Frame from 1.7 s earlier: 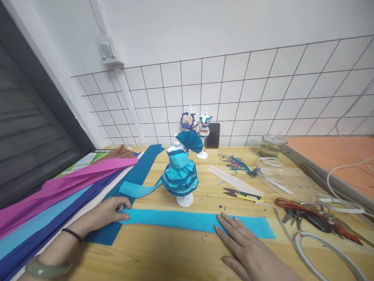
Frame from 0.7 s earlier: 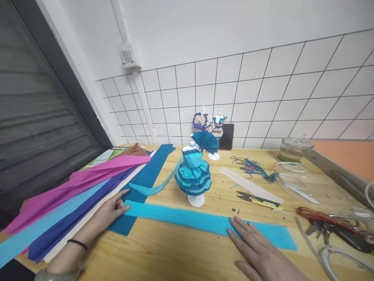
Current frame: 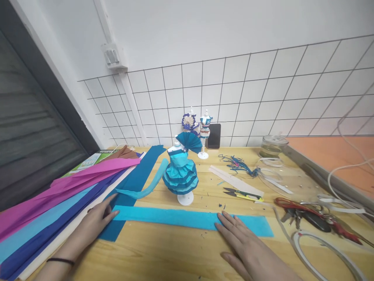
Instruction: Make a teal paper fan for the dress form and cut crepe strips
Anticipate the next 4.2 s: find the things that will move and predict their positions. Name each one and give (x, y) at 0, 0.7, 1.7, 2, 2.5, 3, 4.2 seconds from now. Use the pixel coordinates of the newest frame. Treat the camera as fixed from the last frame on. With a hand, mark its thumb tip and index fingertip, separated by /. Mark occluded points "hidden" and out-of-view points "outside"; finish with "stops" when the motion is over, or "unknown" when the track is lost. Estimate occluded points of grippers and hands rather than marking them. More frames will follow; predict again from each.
left hand: (117, 208)/(117, 194) (172, 246)/(168, 216) (203, 257)/(201, 220) (201, 253)/(201, 223) (203, 252)/(203, 225) (199, 252)/(203, 225) (145, 232)/(136, 209)
right hand: (225, 253)/(214, 225) (225, 255)/(214, 228) (227, 258)/(215, 229) (232, 258)/(223, 225) (264, 268)/(261, 231) (201, 265)/(202, 223) (269, 235)/(262, 241)

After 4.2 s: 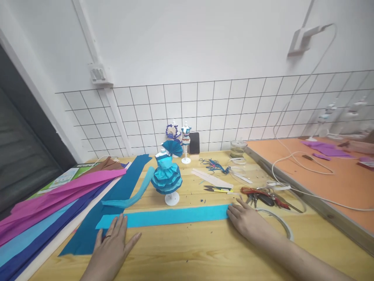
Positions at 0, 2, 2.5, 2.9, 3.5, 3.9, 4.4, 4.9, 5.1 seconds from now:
turquoise crepe paper strip: (172, 216) (204, 197) (215, 192) stops
right hand: (236, 214)/(233, 221) (228, 152)/(227, 148) (224, 212)/(223, 222) (214, 223)/(217, 236) (217, 222)/(223, 237) (221, 218)/(221, 231) (222, 217)/(222, 233) (221, 218)/(221, 230) (219, 218)/(224, 229)

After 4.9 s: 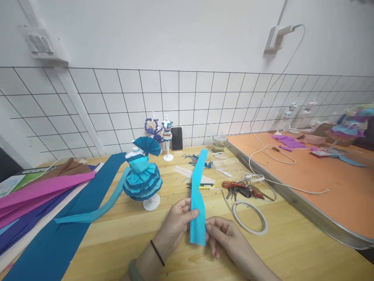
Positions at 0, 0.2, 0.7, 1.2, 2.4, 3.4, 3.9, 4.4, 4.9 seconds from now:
turquoise crepe paper strip: (196, 194) (197, 194) (198, 195) (201, 196) (203, 201) (183, 178) (195, 195) (206, 210) (201, 188)
yellow and black thread snips: (203, 187) (203, 187) (203, 187) (203, 187) (203, 187) (203, 187) (204, 185) (207, 179) (202, 164)
left hand: (201, 211)/(199, 204) (202, 211)/(200, 210) (205, 213)/(201, 213) (201, 206)/(203, 213) (199, 208)/(202, 206) (172, 188)/(172, 185) (184, 200)/(186, 196) (195, 248)/(210, 235) (200, 212)/(203, 210)
right hand: (203, 223)/(204, 234) (202, 223)/(207, 232) (205, 223)/(206, 235) (207, 222)/(205, 231) (218, 222)/(209, 210) (228, 202)/(222, 200) (198, 194)/(197, 187) (205, 181)/(204, 176) (197, 162)/(197, 158)

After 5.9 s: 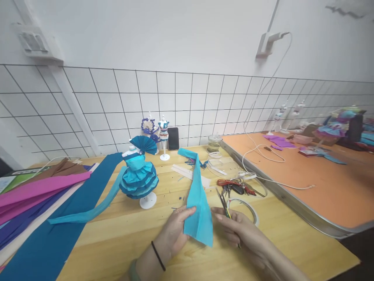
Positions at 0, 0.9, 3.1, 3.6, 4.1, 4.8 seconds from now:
turquoise crepe paper strip: (198, 197) (199, 202) (186, 197) (186, 196) (181, 194) (180, 195)
yellow and black thread snips: (226, 208) (204, 162) hidden hidden hidden (207, 235)
left hand: (199, 208)/(203, 207) (205, 219)/(209, 218) (202, 214)/(199, 204) (202, 215)/(201, 205) (196, 210)/(196, 201) (197, 210)/(195, 203)
right hand: (216, 214)/(213, 214) (196, 162)/(195, 163) unknown

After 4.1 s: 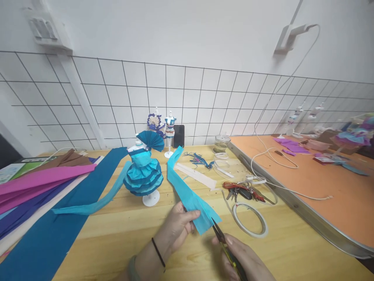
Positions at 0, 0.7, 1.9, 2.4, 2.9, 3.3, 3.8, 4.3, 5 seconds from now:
yellow and black thread snips: hidden (222, 244) (220, 241) (220, 241) (221, 240) (220, 238) (220, 236) (219, 237) (220, 243)
left hand: (203, 213)/(202, 203) (204, 214)/(201, 205) (204, 214)/(202, 205) (204, 214)/(203, 206) (205, 217)/(206, 208) (207, 220)/(207, 207) (207, 221)/(207, 206) (208, 222)/(207, 207) (203, 213)/(204, 207)

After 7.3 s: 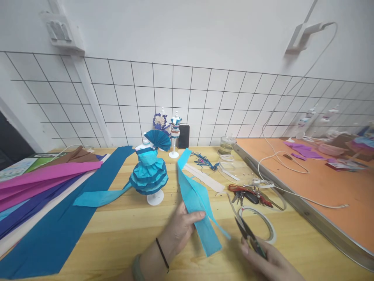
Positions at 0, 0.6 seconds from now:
yellow and black thread snips: (250, 237) (226, 204)
right hand: (237, 238)/(244, 248) (212, 209)/(219, 212)

